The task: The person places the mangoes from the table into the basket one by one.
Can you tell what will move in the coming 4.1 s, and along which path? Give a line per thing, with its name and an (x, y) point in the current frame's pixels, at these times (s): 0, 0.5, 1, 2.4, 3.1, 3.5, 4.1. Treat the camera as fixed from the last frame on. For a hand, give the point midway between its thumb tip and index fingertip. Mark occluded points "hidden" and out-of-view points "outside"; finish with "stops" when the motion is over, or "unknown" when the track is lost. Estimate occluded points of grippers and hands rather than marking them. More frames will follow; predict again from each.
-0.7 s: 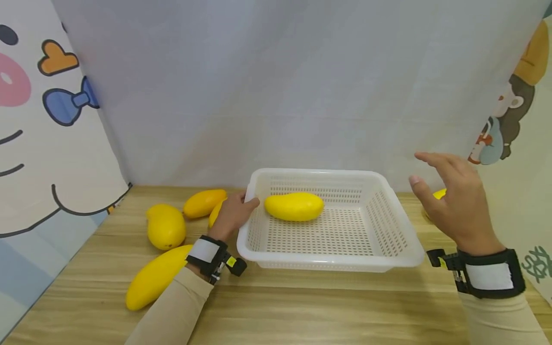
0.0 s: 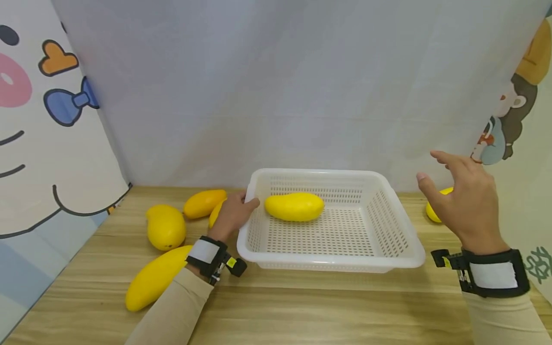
right hand: (415, 165) (421, 165) (425, 168) (433, 180) (433, 187) (436, 190) (436, 196)

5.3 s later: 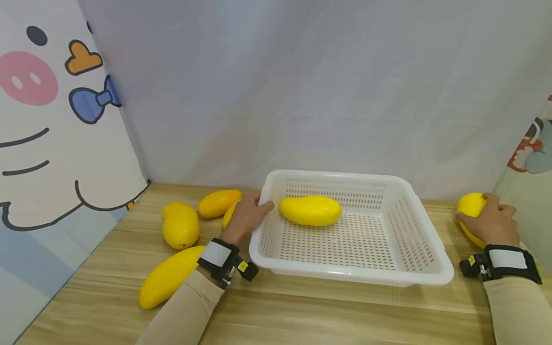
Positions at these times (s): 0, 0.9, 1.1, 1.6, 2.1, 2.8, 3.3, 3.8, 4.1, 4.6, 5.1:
large yellow mango: (478, 218) (471, 220) (471, 220) (471, 218) (475, 205) (476, 197) (476, 184) (473, 180) (467, 178) (461, 175) (453, 172)
right hand: (460, 204) (453, 207) (453, 207) (453, 203) (456, 192) (458, 183) (458, 174) (455, 169) (451, 168) (444, 166) (435, 165)

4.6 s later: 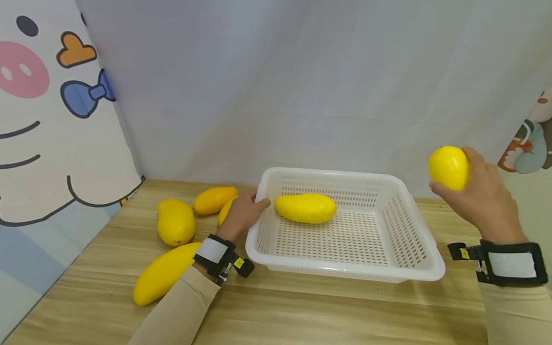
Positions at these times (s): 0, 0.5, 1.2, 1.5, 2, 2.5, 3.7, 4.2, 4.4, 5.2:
large yellow mango: (452, 173) (444, 171) (437, 170) (431, 170) (421, 171) (414, 170) (388, 179) (374, 183) (369, 184) (358, 194)
right hand: (436, 165) (427, 164) (422, 164) (415, 164) (406, 164) (400, 165) (373, 174) (359, 178) (355, 180) (344, 188)

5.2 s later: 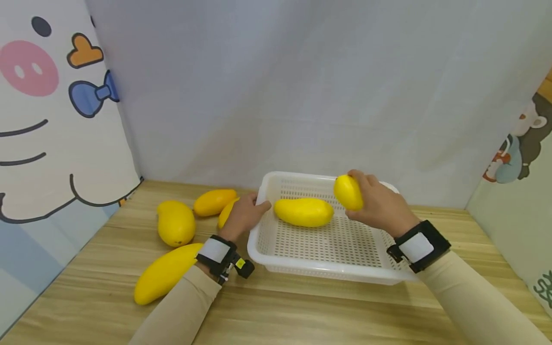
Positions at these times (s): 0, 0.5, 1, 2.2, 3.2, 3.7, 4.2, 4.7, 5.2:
large yellow mango: (354, 198) (353, 206) (352, 208) (358, 224) (358, 232) stops
right hand: (341, 193) (338, 197) (336, 199) (339, 210) (337, 218) (336, 219) (336, 219) (337, 215) (336, 207)

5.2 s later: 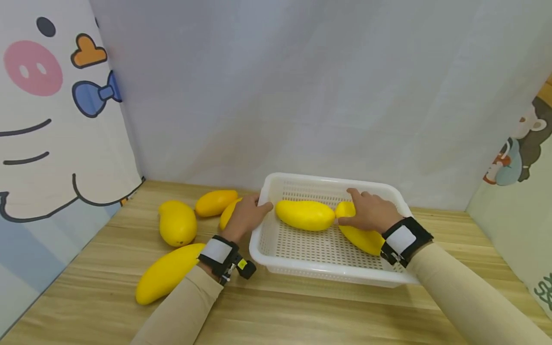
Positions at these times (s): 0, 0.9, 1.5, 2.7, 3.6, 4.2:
right hand: (336, 205) (333, 183) (337, 184) (347, 185) (363, 181) (365, 181)

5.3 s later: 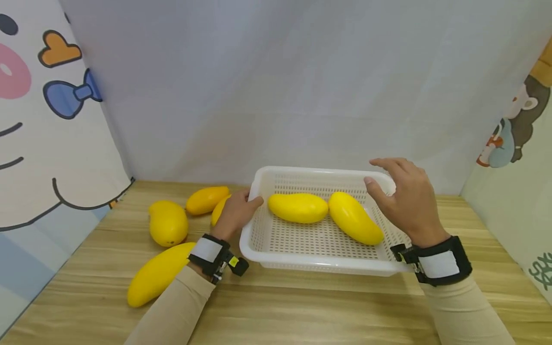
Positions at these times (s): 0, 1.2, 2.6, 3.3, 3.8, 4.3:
right hand: (361, 171) (397, 160) (407, 175) (388, 190) (383, 193) (377, 198)

